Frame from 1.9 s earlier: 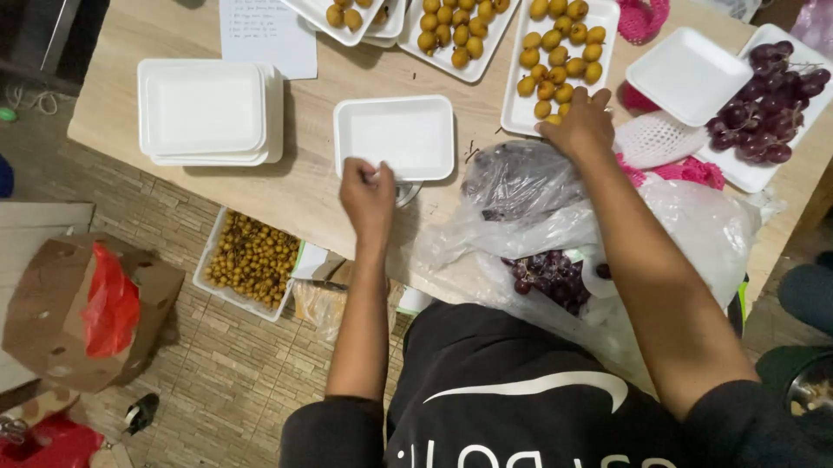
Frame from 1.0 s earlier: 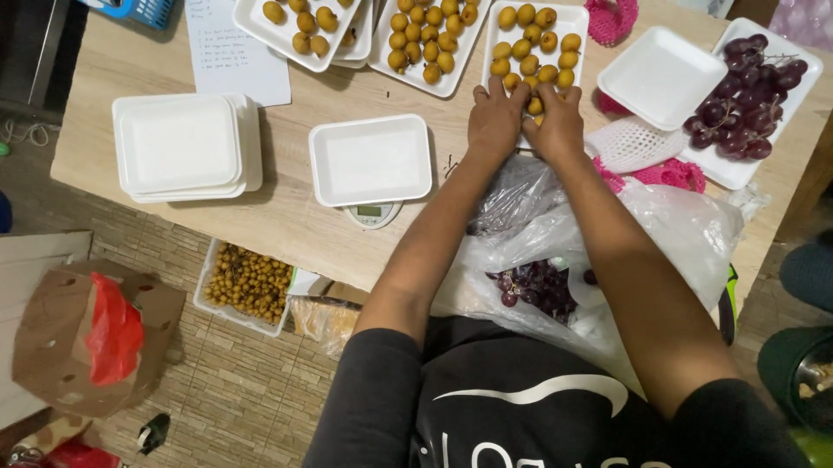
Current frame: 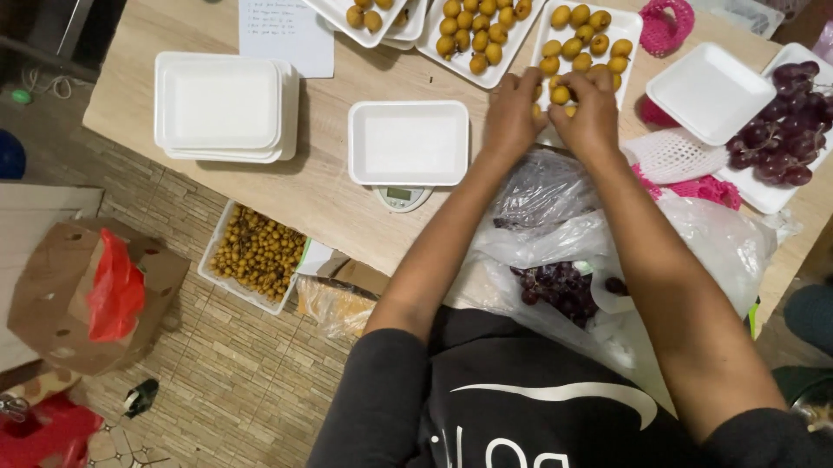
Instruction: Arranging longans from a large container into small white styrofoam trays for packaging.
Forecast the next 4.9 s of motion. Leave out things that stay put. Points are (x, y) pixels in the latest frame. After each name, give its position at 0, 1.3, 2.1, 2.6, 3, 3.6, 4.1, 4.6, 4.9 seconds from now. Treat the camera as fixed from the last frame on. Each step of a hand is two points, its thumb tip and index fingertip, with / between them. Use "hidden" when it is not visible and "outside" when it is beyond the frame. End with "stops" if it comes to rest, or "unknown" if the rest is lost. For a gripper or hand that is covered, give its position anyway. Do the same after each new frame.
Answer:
handful of yellow longans: (534, 101) (381, 155) stops
handful of yellow longans: (562, 99) (416, 143) stops
handful of yellow longans: hidden (556, 85) (556, 85) (556, 85) (561, 86) (551, 75) (544, 88) (536, 102) (532, 111)
handful of yellow longans: hidden (603, 82) (603, 82) (603, 82) (606, 77) (588, 83) (581, 90) (574, 97) (570, 100)
left hand: (543, 114)/(542, 77) (376, 168)/(354, 136) (302, 190)/(298, 201) (455, 139)/(451, 120) (549, 95)/(560, 71) (547, 103)/(559, 66) (559, 90)/(559, 79) (549, 115)/(547, 90) (534, 121)/(533, 90)
right hand: (554, 109)/(557, 82) (438, 166)/(425, 121) (585, 110)/(585, 104) (622, 106)/(620, 85) (592, 111)/(610, 67) (572, 114)/(584, 79) (561, 117)/(567, 74) (565, 116)/(554, 96) (566, 116)/(562, 91)

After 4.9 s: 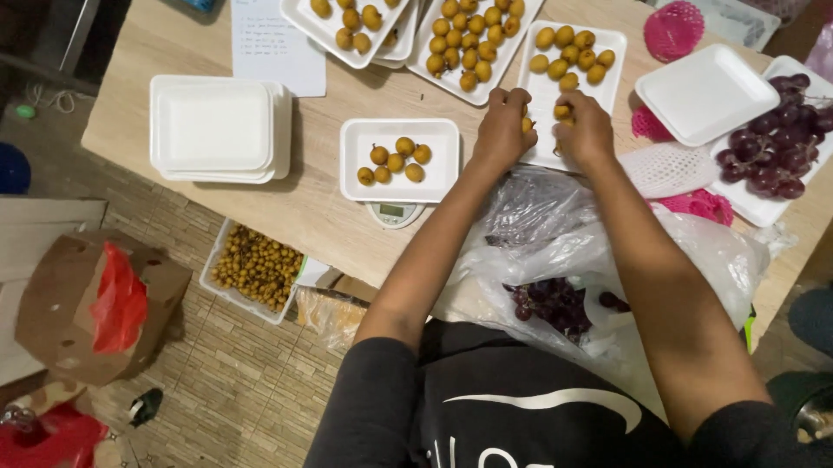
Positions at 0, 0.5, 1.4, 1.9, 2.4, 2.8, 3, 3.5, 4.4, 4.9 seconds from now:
handful of yellow longans: (526, 125) (386, 124) (368, 140) (368, 144) (352, 172) (352, 172) hidden hidden hidden hidden
handful of yellow longans: (564, 114) (458, 129) (426, 158) (425, 164) (430, 170) (430, 170) (430, 170) hidden hidden hidden
handful of yellow longans: (584, 72) (584, 72) (584, 72) (584, 72) (584, 72) (584, 72) (584, 72) (584, 72) (572, 92) (557, 109)
left hand: (529, 134)/(527, 104) (394, 132)/(382, 104) (370, 138)/(372, 118) (364, 144)/(365, 132) (329, 131)/(326, 115) (324, 133)/(322, 122) (356, 129)/(354, 117) (517, 98)/(526, 79) (555, 97)/(562, 69) (546, 97)/(549, 91)
right hand: (560, 129)/(556, 105) (454, 137)/(446, 110) (436, 175)/(420, 133) (435, 172)/(433, 160) (461, 137)/(462, 137) (493, 128)/(492, 125) (547, 100)/(545, 96) (593, 99)/(606, 61) (566, 105)/(573, 69) (556, 113)/(553, 93)

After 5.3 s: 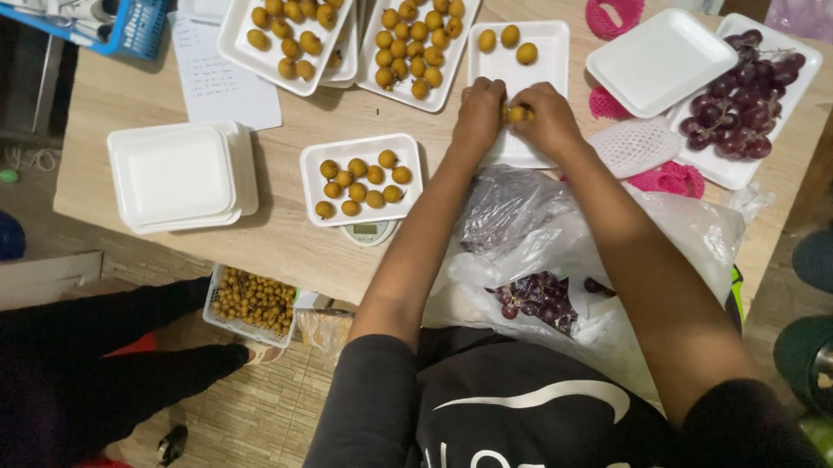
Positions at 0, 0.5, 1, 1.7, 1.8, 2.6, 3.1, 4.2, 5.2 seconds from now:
handful of yellow longans: (502, 112) (413, 138) (369, 148) (321, 159) (320, 166) (369, 154) (372, 156) hidden hidden
handful of yellow longans: (519, 114) (455, 141) (386, 180) (392, 174) (390, 176) (406, 166) (405, 169) hidden hidden
left hand: (500, 101)/(501, 101) (425, 149)/(411, 128) (377, 159)/(367, 138) (323, 166)/(315, 152) (320, 174)/(312, 160) (360, 161)/(365, 143) (361, 154)/(366, 149) (368, 192)/(367, 167) (335, 213)/(330, 193)
right hand: (512, 125)/(509, 107) (447, 160)/(440, 134) (387, 196)/(375, 175) (393, 190)/(381, 169) (389, 191)/(377, 170) (406, 182)/(394, 158) (405, 182)/(391, 160) (381, 178)/(383, 162) (417, 206)/(405, 188)

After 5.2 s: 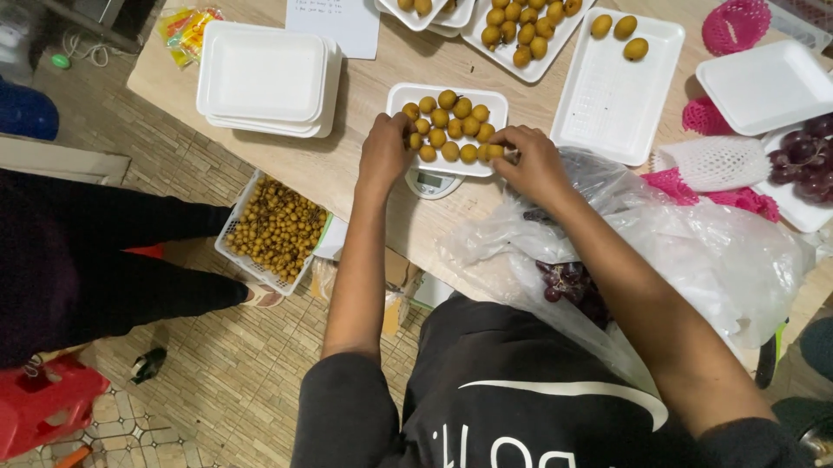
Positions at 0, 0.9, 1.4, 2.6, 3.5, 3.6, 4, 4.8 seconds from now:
left hand: (411, 153)/(412, 132) (408, 153)/(408, 140) (411, 152)/(405, 134) (402, 122)/(389, 124) (480, 181)/(471, 180) (484, 194)/(474, 195) (502, 231)/(499, 234) (503, 246)/(502, 246)
right hand: (496, 165)/(491, 144) (481, 177)/(480, 155) (481, 171)/(485, 145) (504, 141)/(505, 135) (510, 165)/(504, 158) (501, 173)/(494, 166) (493, 179)/(481, 174) (535, 155)/(535, 156)

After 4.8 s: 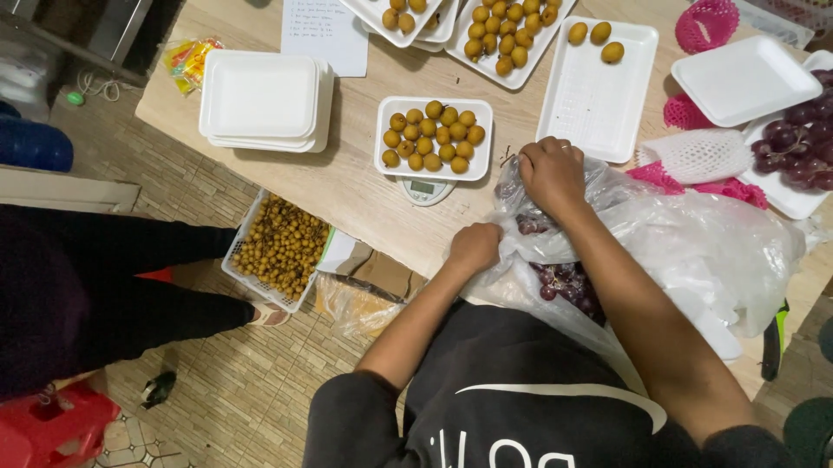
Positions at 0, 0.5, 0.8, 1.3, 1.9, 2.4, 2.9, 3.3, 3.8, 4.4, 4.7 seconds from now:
right hand: (523, 157)/(523, 158) (521, 161)/(517, 158) (509, 164)/(496, 152) (518, 163)/(520, 159) (519, 163)/(520, 155) (520, 171)/(507, 167) (521, 171)/(508, 165) (522, 170)/(509, 164) (520, 169)/(508, 164) (560, 122)/(551, 110) (605, 84)/(598, 69)

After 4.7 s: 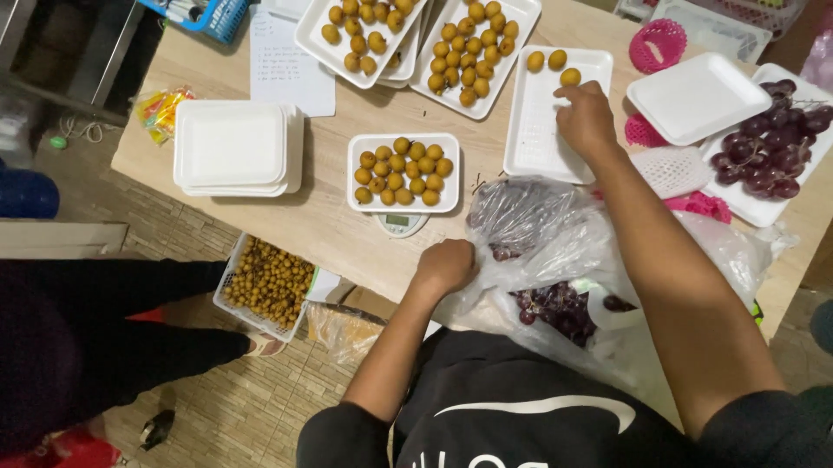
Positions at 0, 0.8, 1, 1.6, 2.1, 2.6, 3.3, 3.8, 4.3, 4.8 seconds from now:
pair of yellow longans: (547, 61) (536, 65) (548, 73) (546, 98) (493, 165) (444, 220) (398, 176) (358, 143) (369, 141) (368, 140)
single yellow longan: (570, 78) (561, 79) (558, 84) (555, 112) (522, 170) (471, 224) (471, 210) (433, 169) (382, 157) (380, 155)
left hand: (474, 263)/(462, 266) (555, 92)/(550, 54) (538, 87)/(534, 75) (543, 118)/(538, 95) (511, 165)/(493, 152) (458, 217)/(449, 203) (406, 187)/(396, 170) (364, 153)/(352, 129) (367, 140)/(369, 129) (370, 139)/(367, 130)
right hand: (565, 109)/(557, 95) (559, 90)/(556, 62) (552, 94)/(553, 71) (549, 120)/(542, 86) (513, 183)/(506, 150) (471, 237)/(467, 215) (472, 223)/(470, 199) (435, 186)/(436, 162) (388, 164)/(384, 150) (391, 165)/(381, 146)

